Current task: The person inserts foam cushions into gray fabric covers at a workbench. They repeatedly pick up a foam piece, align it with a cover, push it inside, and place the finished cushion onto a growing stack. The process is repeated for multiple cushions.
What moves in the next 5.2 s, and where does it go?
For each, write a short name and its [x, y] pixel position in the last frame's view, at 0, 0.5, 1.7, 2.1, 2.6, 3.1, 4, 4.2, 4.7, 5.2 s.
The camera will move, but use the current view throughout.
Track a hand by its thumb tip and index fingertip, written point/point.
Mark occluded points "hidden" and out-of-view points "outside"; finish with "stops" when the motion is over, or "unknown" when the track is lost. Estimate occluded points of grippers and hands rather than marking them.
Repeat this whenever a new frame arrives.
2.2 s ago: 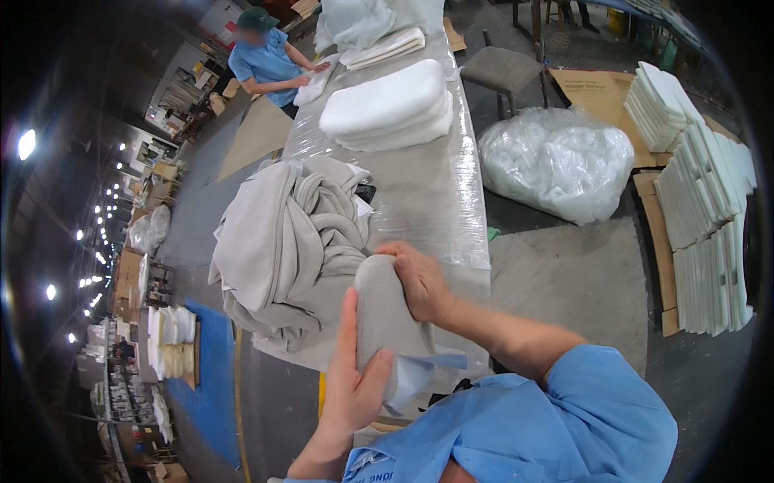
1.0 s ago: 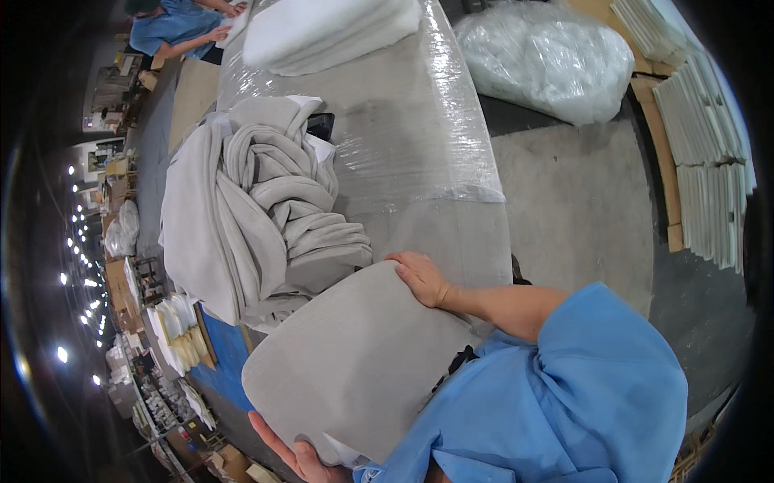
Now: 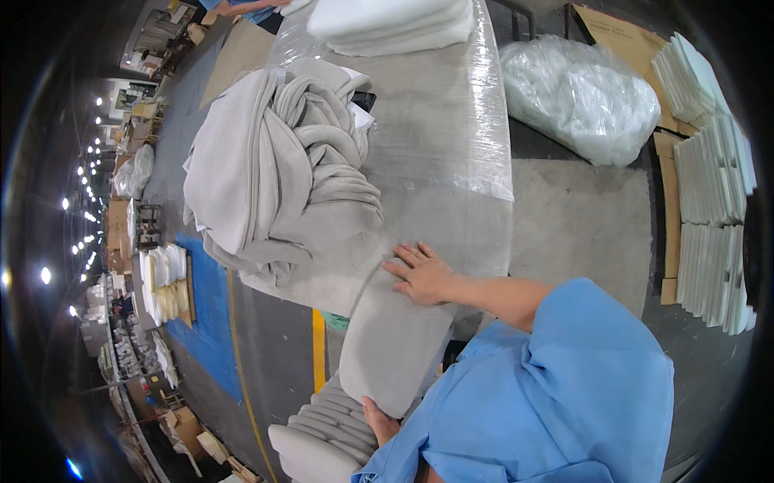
gray covered cushion: [394, 338] [389, 334] [423, 306] [429, 304] [432, 285] [419, 291] outside outside outside outside
left hand: [360, 400]/[369, 395] [341, 380]/[352, 364] [342, 377]/[340, 363] [352, 384]/[332, 363] [365, 365]/[347, 352] [377, 362]/[373, 347] outside outside outside outside
right hand: [395, 286]/[388, 260] [406, 286]/[396, 268] [498, 250]/[478, 237] [532, 192]/[513, 197] [519, 167]/[498, 170] [449, 216]/[439, 218] [394, 469]/[386, 460] [430, 467]/[424, 460] outside outside

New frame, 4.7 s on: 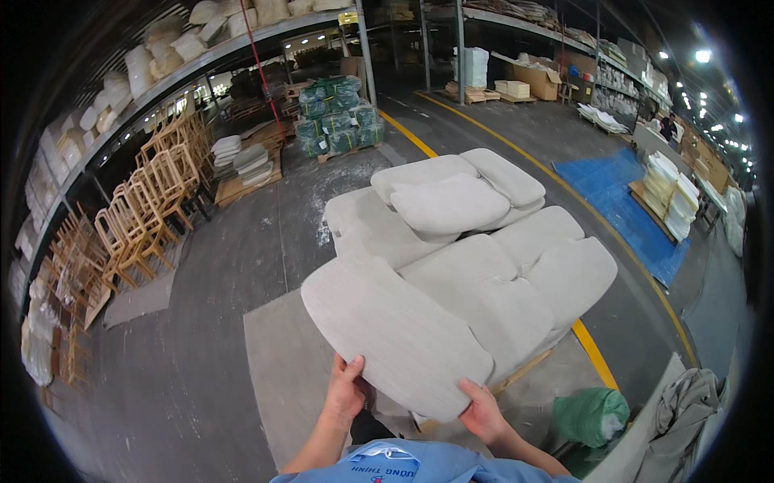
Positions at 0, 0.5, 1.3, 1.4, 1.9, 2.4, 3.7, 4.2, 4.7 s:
gray covered cushion: [393, 336] [359, 225] [379, 237] [371, 235] [369, 232] stops
left hand: [361, 355]/[355, 340] [332, 220]/[333, 217] [358, 229]/[339, 228] [349, 218]/[330, 217] [351, 213]/[329, 208] [342, 209]/[329, 207] [420, 400]/[436, 394] outside outside
right hand: [464, 382]/[455, 367] [383, 255]/[383, 253] [397, 281]/[399, 291] [410, 268]/[418, 272] [403, 228]/[413, 213] [402, 225]/[412, 208] outside outside outside

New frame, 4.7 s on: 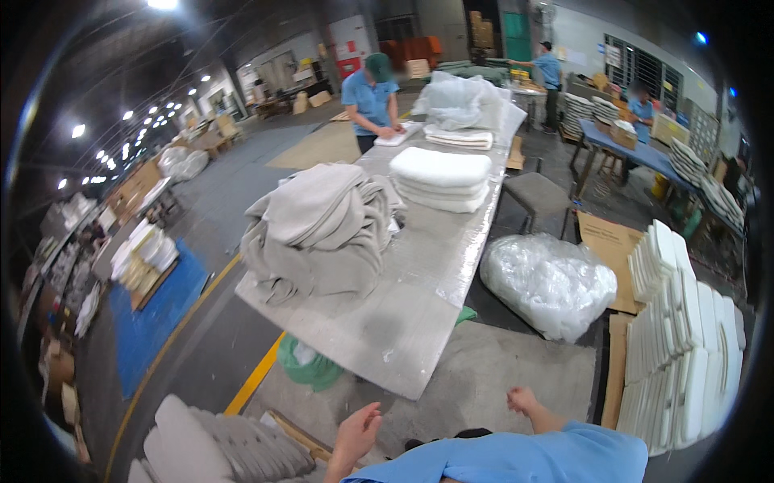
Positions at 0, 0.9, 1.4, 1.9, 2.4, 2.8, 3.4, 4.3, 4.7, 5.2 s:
white foam pad: [440, 167] [440, 167] [437, 171] [433, 177] [388, 308] [395, 312] [398, 312] [399, 317] [395, 319] [396, 341]
gray fabric cover: [311, 199] [311, 199] [311, 199] [311, 199] [311, 199] [311, 199] [311, 199] [315, 194] [321, 152] [346, 245]
left hand: [376, 422]/[374, 409] [393, 366]/[382, 364] [389, 360]/[377, 359] [364, 371]/[354, 366] [361, 374]/[346, 362] [361, 375]/[343, 362] [404, 329]/[386, 321] [406, 331]/[396, 324] [401, 337]/[393, 328] [409, 358]/[399, 338]
right hand: [499, 399]/[498, 405] [455, 179]/[456, 184] unknown

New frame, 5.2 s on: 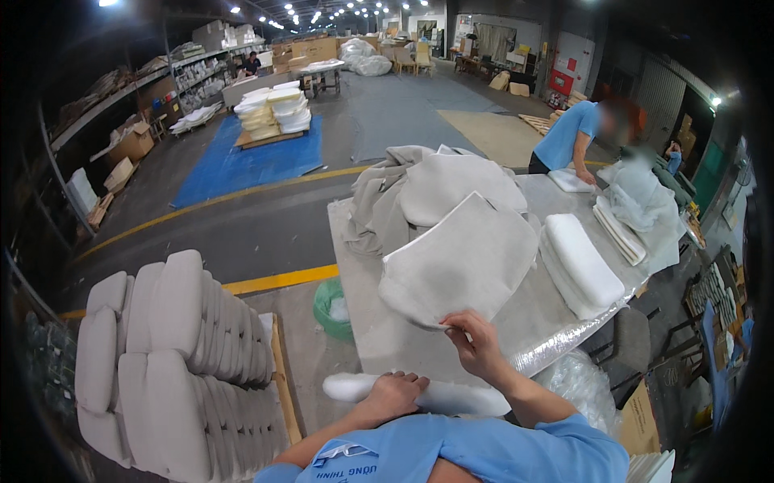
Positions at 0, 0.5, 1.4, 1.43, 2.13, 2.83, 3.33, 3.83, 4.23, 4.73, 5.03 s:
white foam pad: [418, 394] [332, 407] stops
gray fabric cover: [457, 263] [412, 343] [449, 315] [450, 313] [463, 314] [483, 318] [469, 328] [487, 343] [493, 352] [420, 369] [391, 370]
left hand: [415, 406]/[425, 382] [365, 346]/[354, 324] [404, 331]/[403, 325] [402, 329]/[401, 326] [410, 345]/[421, 344] [372, 331]/[417, 329] [378, 342]/[397, 335] [386, 363]/[403, 355] [388, 390]/[405, 378] [328, 383]/[342, 380] [323, 390]/[332, 387]
right hand: [449, 331]/[448, 325] [464, 361]/[457, 355] [513, 288]/[504, 285] [514, 284]/[505, 281] [522, 268]/[514, 268] [543, 315]/[545, 309] [497, 300]/[495, 299] [431, 358]/[424, 356] [416, 371]/[414, 370] [340, 376]/[341, 378] [330, 381]/[329, 380]

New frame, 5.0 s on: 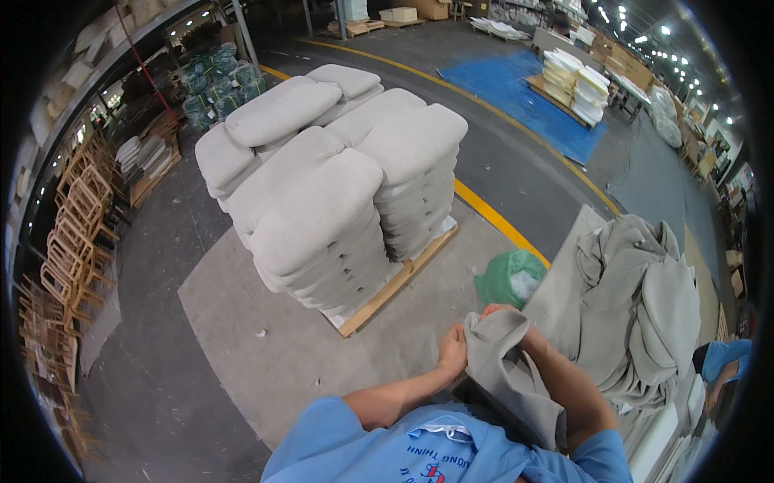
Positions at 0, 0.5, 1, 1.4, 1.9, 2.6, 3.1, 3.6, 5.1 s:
white foam pad: [498, 357] [498, 357] [498, 357] [498, 357] [498, 357] [514, 402] [538, 461] [524, 456] [527, 466]
gray fabric cover: [510, 368] [526, 370] [534, 380] [546, 375] [524, 379] [535, 381] [527, 379] [515, 384] [522, 424]
left hand: [462, 324]/[467, 329] [486, 327]/[485, 319] [478, 350]/[498, 327] [483, 346]/[498, 328] [469, 333]/[478, 326] [468, 337]/[482, 333] [479, 339]/[490, 336] [487, 338]/[494, 337] [535, 443]/[533, 454]
right hand: [481, 327]/[480, 325] [508, 328]/[503, 319] [593, 428]/[583, 420] [584, 444]/[589, 440] [563, 446]/[573, 441] [551, 460]/[553, 464] [514, 451]/[515, 428] [519, 466]/[530, 442] [514, 466]/[517, 452]

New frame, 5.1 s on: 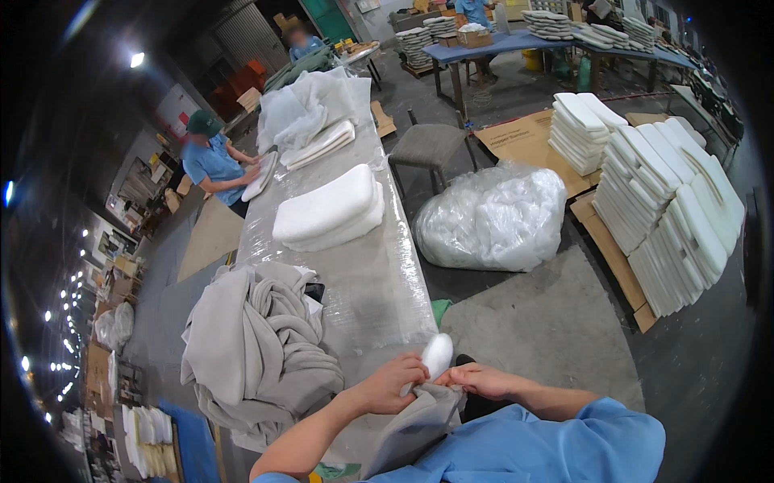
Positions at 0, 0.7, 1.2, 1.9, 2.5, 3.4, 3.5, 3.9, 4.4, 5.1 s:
white foam pad: [434, 359] [434, 359] [434, 359] [434, 359] [434, 359] [432, 343] [431, 342] [435, 334] [438, 349] [430, 414]
gray fabric cover: [414, 429] [413, 427] [398, 426] [409, 424] [394, 424] [396, 404] [397, 401] [403, 389] [402, 393] [424, 417]
left hand: [413, 396]/[421, 386] [434, 387]/[427, 391] [435, 378]/[432, 389] [431, 399]/[428, 396] [434, 385]/[420, 392] [431, 361]/[426, 354] [432, 356]/[428, 351] [435, 338]/[430, 340] [438, 345]/[433, 357] [418, 379]/[424, 389]
right hand: [444, 385]/[433, 389] [435, 383]/[436, 380] [452, 379]/[436, 383] [449, 391]/[429, 392] [436, 390]/[435, 391] [435, 363]/[438, 365] [435, 360]/[437, 365] [439, 340]/[445, 352] [444, 347]/[446, 360] [460, 355]/[453, 360]

